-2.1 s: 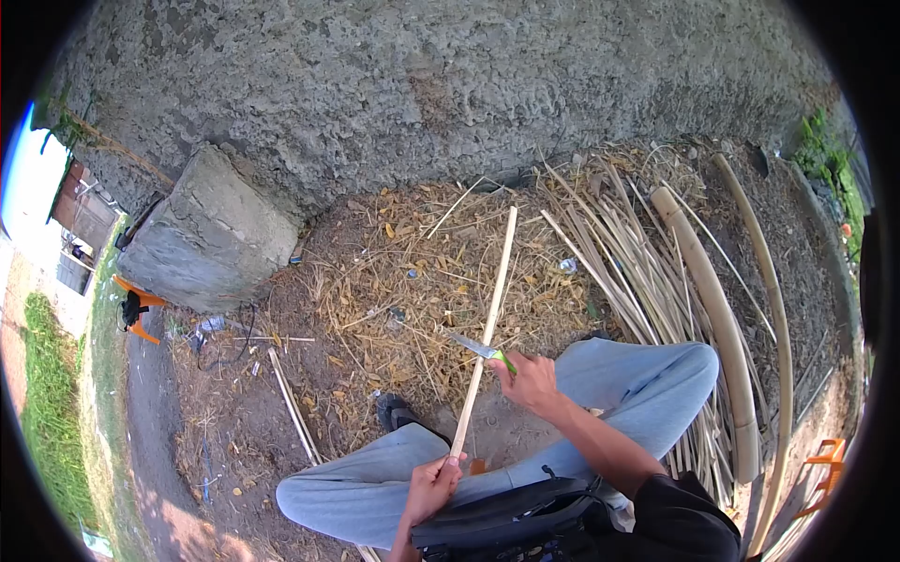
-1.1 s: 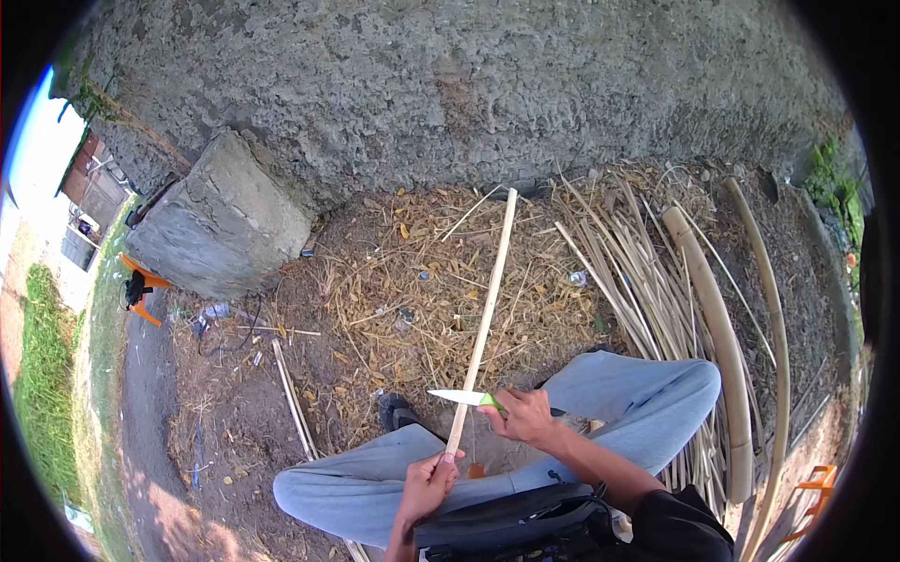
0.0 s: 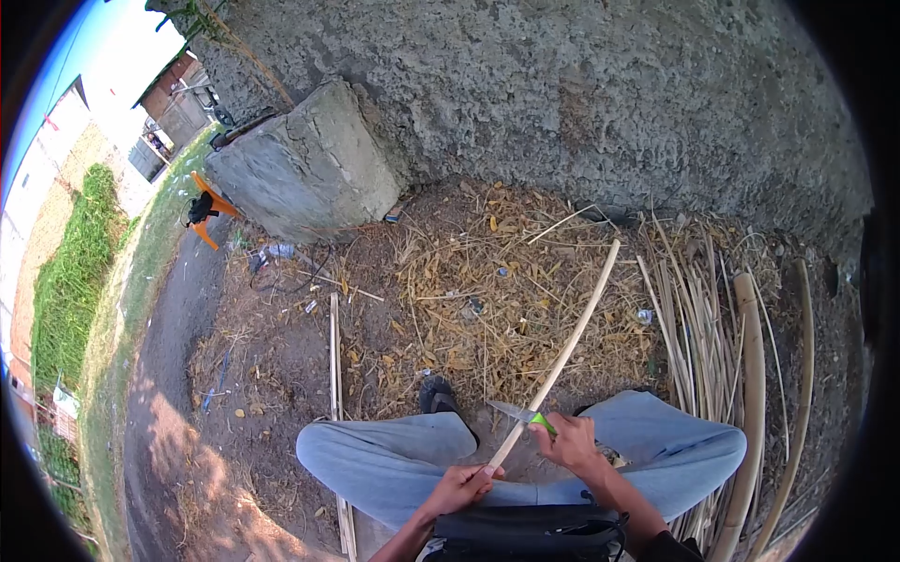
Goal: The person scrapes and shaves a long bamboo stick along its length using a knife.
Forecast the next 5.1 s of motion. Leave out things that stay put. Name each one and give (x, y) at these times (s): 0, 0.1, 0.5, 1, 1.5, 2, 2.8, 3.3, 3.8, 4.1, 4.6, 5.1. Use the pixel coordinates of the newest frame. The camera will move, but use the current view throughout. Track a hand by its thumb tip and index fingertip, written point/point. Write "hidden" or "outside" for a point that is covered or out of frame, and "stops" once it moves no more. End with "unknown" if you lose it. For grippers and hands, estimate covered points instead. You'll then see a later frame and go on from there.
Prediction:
long flat bamboo strip: (564, 357) (565, 356) (574, 378) (561, 401) (561, 355) (562, 346) (553, 361) (559, 381) (552, 352) (550, 347) (554, 336) (565, 340)
knife with green handle: (529, 416) (541, 402) (611, 352) (664, 334) (586, 375) (551, 390) (539, 400) (571, 376) (537, 408) (538, 401) (553, 380) (565, 371)
left hand: (491, 468)/(503, 472) (490, 470)/(500, 473) (488, 483)/(497, 486) (437, 493)/(445, 493) (471, 464)/(482, 467) (478, 463)/(483, 469) (470, 473)/(475, 481) (470, 481)/(472, 488) (471, 466)/(476, 475) stops
right hand: (536, 424)/(548, 426) (541, 416)/(553, 420) (612, 358)/(616, 374) (667, 333)/(664, 353) (589, 384)/(587, 394) (549, 401)/(563, 403) (538, 411)/(551, 409) (572, 383)/(585, 388) (536, 415)/(555, 414) (535, 414)/(555, 416) (543, 396)/(561, 401) (565, 381)/(578, 386)

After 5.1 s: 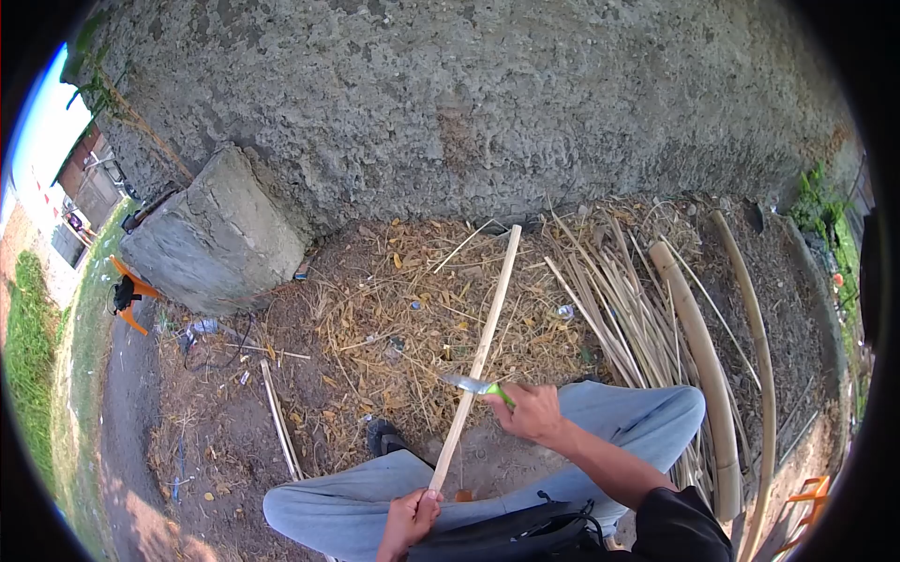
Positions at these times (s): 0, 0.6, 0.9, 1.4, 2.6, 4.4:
long flat bamboo strip: (481, 358) (471, 373) (468, 375) (488, 419) hidden hidden
knife with green handle: (487, 388) (515, 336) (538, 322) (534, 370) hidden hidden
left hand: (432, 495)/(440, 503) (419, 508)/(423, 526) (405, 510)/(413, 525) (414, 507)/(411, 493) unknown
right hand: (488, 397)/(504, 398) (513, 343)/(528, 349) (538, 326)/(551, 343) (515, 386)/(519, 381) unknown

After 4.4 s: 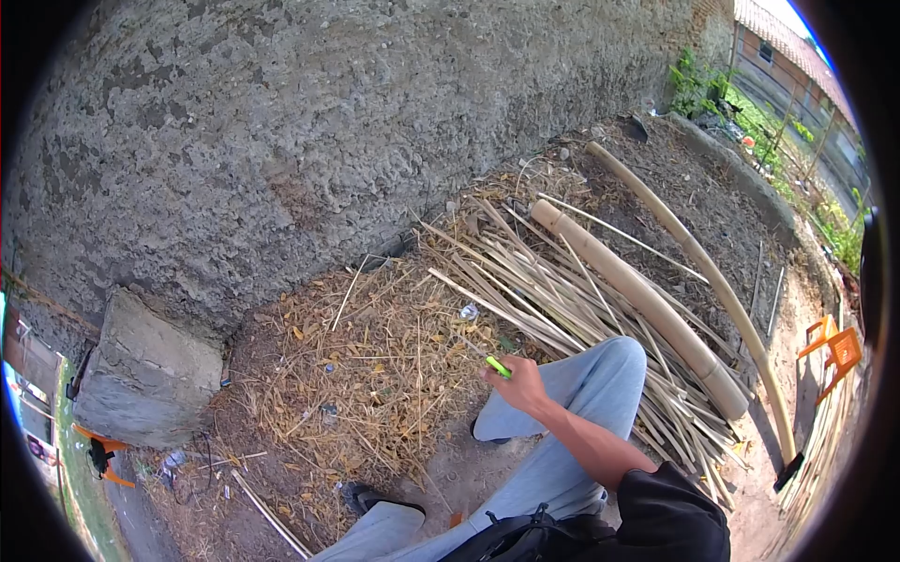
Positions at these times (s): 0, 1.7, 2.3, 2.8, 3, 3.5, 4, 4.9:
long flat bamboo strip: hidden (404, 444) (416, 417) hidden hidden (248, 410) (378, 420) (390, 396)
knife with green handle: hidden (439, 362) (460, 349) (476, 339) (483, 338) (429, 385) (397, 395) (396, 424)

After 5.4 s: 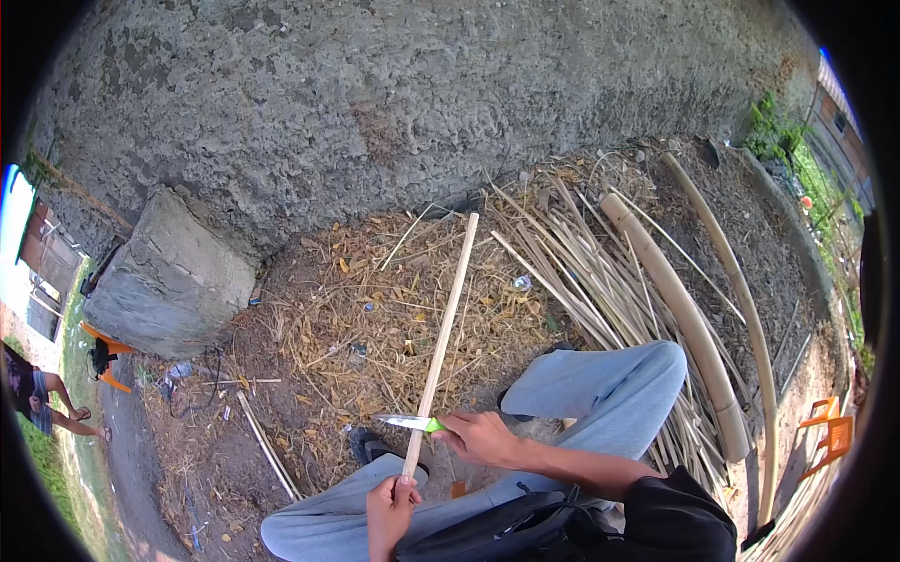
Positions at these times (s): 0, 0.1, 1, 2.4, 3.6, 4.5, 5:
long flat bamboo strip: (442, 346) (443, 346) (453, 360) (255, 351) (437, 365) (441, 397) (428, 377)
knife with green handle: (426, 424) (428, 423) (476, 365) (496, 362) (442, 375) (484, 306) (432, 421)
left hand: (405, 478)/(417, 486) (406, 478)/(417, 485) (416, 485)/(423, 493) (260, 511)/(264, 511) (400, 505)/(404, 511) (389, 533)/(395, 535) (395, 519)/(410, 531)
right hand: (437, 437)/(439, 421) (438, 436)/(441, 422) (482, 374)/(487, 363) (498, 374)/(503, 366) (455, 372)/(462, 361) (479, 325)/(484, 320) (441, 426)/(445, 414)

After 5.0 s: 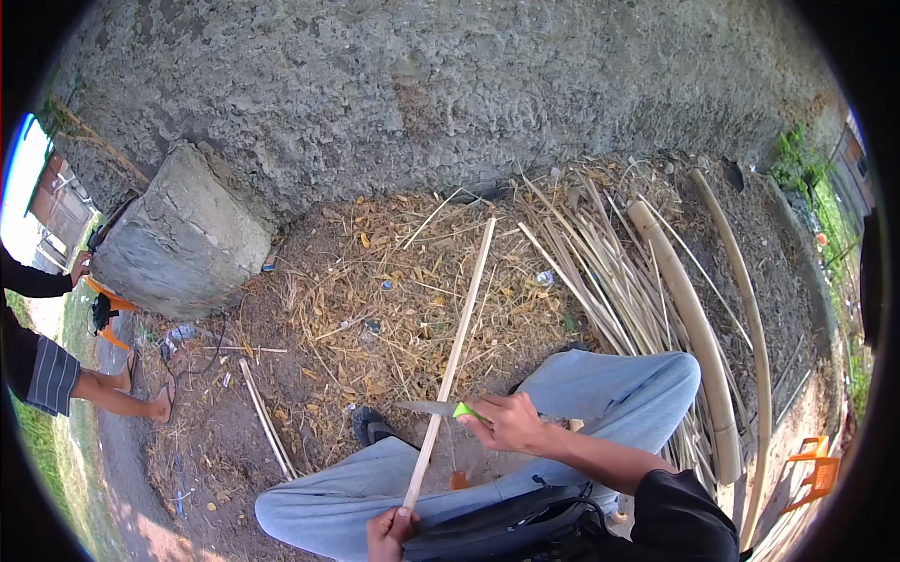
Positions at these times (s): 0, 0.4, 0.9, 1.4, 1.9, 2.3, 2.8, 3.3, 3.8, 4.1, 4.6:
long flat bamboo strip: (453, 362) (469, 353) (463, 333) (479, 374) (468, 403) (441, 401) (445, 407) (432, 420) (430, 413) (426, 408) (424, 407)
knife with green handle: (454, 409) (437, 456) (443, 443) (523, 302) (555, 269) (496, 333) (502, 329) (569, 285) (481, 368) (475, 359) (467, 333)
left hand: (404, 507)/(416, 521) (409, 491)/(417, 517) (414, 480)/(429, 496) (407, 509)/(417, 526) (387, 544)/(396, 555) (381, 538)/(391, 544) (390, 546)/(393, 548) (375, 553)/(375, 553) (375, 550)/(377, 547) (382, 545)/(389, 546) (380, 545)/(388, 554)
right hand: (464, 415)/(469, 403) (448, 466)/(453, 450) (454, 452)/(460, 437) (528, 310)/(535, 310) (556, 271)/(563, 283) (505, 337)/(510, 340) (507, 335)/(515, 330) (568, 283)/(568, 298) (486, 376)/(498, 373) (477, 367)/(495, 360) (468, 357)/(488, 347)

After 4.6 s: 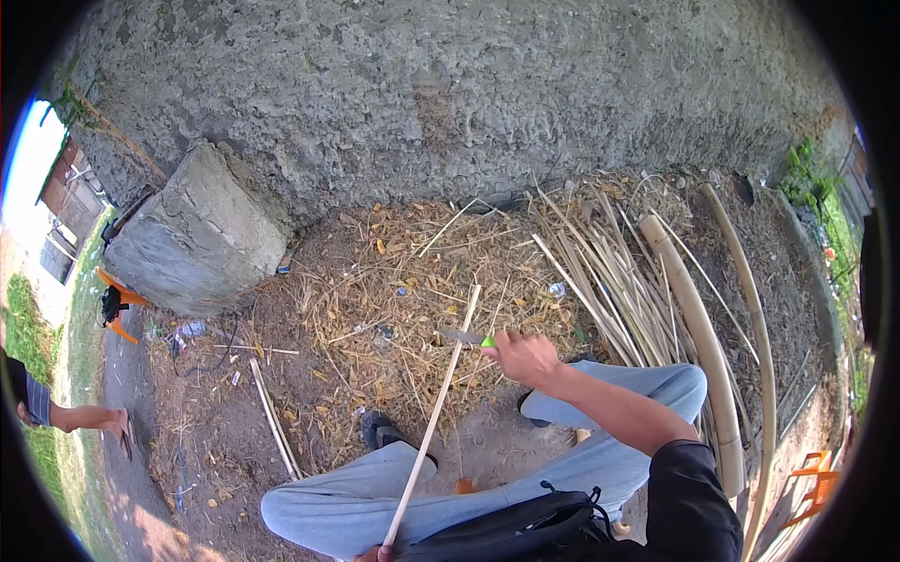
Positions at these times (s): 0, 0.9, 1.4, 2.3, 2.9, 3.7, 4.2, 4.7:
long flat bamboo strip: (436, 412) (447, 418) (430, 402) (424, 405) (410, 406) (471, 308) (485, 328) (485, 373)
knife with green handle: (482, 340) (500, 293) (504, 306) (434, 427) (452, 391) (443, 443) (484, 385) (534, 297)
left hand: (385, 546)/(392, 556) (383, 547)/outside (382, 540)/(388, 557) (380, 540)/(391, 553) (386, 543)/(387, 547) (422, 455)/(440, 474) (433, 474)/(443, 497) (410, 513)/(415, 533)
right hand: (482, 364)/(502, 354) (494, 305)/(514, 309) (506, 305)/(500, 329) (441, 440)/(449, 427) (455, 400)/(463, 393) (449, 455)/(457, 440) (482, 399)/(492, 391) (533, 304)/(543, 311)

